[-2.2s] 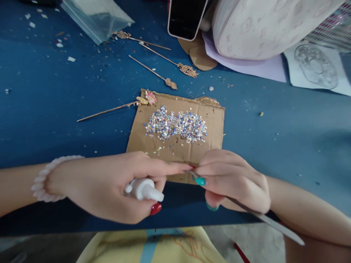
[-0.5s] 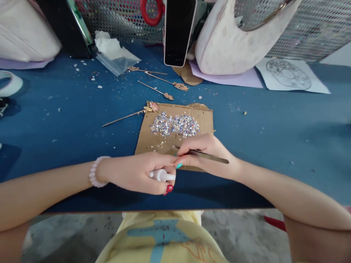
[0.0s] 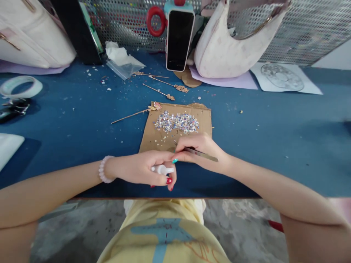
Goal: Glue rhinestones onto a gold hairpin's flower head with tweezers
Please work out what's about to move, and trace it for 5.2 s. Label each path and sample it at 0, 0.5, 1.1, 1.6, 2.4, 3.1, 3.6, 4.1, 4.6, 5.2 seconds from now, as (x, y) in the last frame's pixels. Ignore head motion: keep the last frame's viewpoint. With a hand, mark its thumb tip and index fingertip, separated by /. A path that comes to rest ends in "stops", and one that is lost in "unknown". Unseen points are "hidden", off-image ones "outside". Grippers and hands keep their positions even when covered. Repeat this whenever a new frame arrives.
metal tweezers: (197, 153) (200, 149) (197, 142) (205, 144) (213, 153) (208, 153) (208, 154) (209, 156) (211, 157) (211, 148)
left hand: (170, 183)/(181, 175) (171, 185)/(188, 163) (169, 183)/(187, 147) (169, 183)/(189, 149) (167, 181)/(190, 155) (170, 184)/(192, 156) (169, 184)/(192, 157) (169, 186)/(191, 158) (168, 187)/(191, 159) (169, 189)/(191, 153)
right hand: (172, 162)/(179, 161) (181, 155)/(177, 156) (182, 145)/(178, 147) (183, 148)/(178, 150) (188, 155)/(181, 155) (186, 159)/(177, 155) (186, 160)/(177, 158) (186, 160)/(177, 160) (186, 159)/(177, 159) (190, 155)/(178, 156)

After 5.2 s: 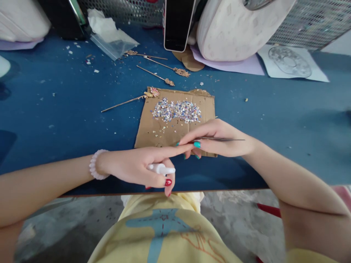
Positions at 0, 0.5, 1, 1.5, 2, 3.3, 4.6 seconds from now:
small white glue bottle: (161, 169) (158, 169) (157, 153) (159, 150) (160, 154) (161, 157) (161, 160)
metal tweezers: (219, 139) (213, 125) (220, 113) (211, 130) (213, 167) (217, 178) (213, 185)
left hand: (170, 184)/(193, 145) (167, 184)/(192, 140) (170, 163)/(174, 166) (174, 159)/(173, 158) (177, 161)/(169, 168) (177, 171)/(172, 172) (170, 177)/(172, 179)
right hand: (194, 147)/(179, 148) (197, 118)/(188, 113) (205, 112)/(185, 124) (194, 145)/(190, 144) (185, 169)/(187, 166) (194, 177)/(187, 178) (192, 179)/(186, 186)

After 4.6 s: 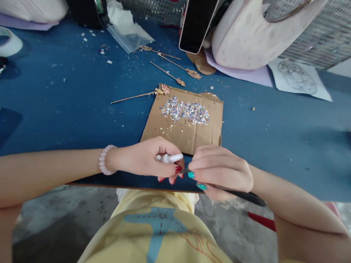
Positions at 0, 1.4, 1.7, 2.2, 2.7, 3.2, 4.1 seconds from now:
metal tweezers: (224, 188) (225, 189) (224, 190) (213, 182) (219, 188) (221, 178) (219, 182)
left hand: (176, 176)/(179, 178) (180, 174)/(177, 175) (180, 176)/(177, 176) (178, 172)/(179, 169) (176, 170)/(177, 171) (172, 169)/(173, 170) (173, 169)/(170, 170)
right hand: (202, 180)/(195, 186) (206, 185)/(196, 185) (204, 184)/(195, 183) (200, 183)/(195, 184) (199, 186)/(194, 180) (198, 177)/(195, 170) (196, 178)/(191, 171)

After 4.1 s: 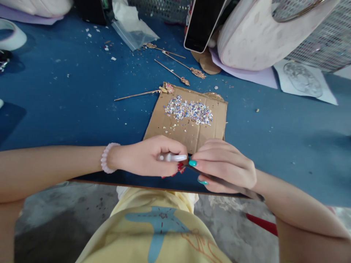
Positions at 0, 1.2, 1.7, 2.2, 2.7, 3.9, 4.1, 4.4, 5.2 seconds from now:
small white glue bottle: (172, 157) (171, 155) (171, 154) (173, 147) (172, 141) (172, 142) (173, 143) stops
metal tweezers: (224, 183) (226, 178) (239, 155) (226, 151) (227, 148) (221, 148) (222, 150) (220, 153) (224, 156)
left hand: (176, 169)/(173, 169) (173, 167)/(174, 170) (184, 166)/(183, 165) (179, 155)/(180, 162) (182, 151)/(184, 148) (180, 149)/(181, 150) (182, 151)/(182, 151) (180, 152)/(176, 153) (177, 155)/(177, 155)
right hand: (200, 178)/(195, 171) (204, 175)/(195, 169) (214, 154)/(207, 162) (207, 143)/(209, 159) (214, 142)/(205, 155) (208, 139)/(210, 157) (207, 142)/(210, 158) (203, 145)/(206, 159) (206, 148)/(204, 158)

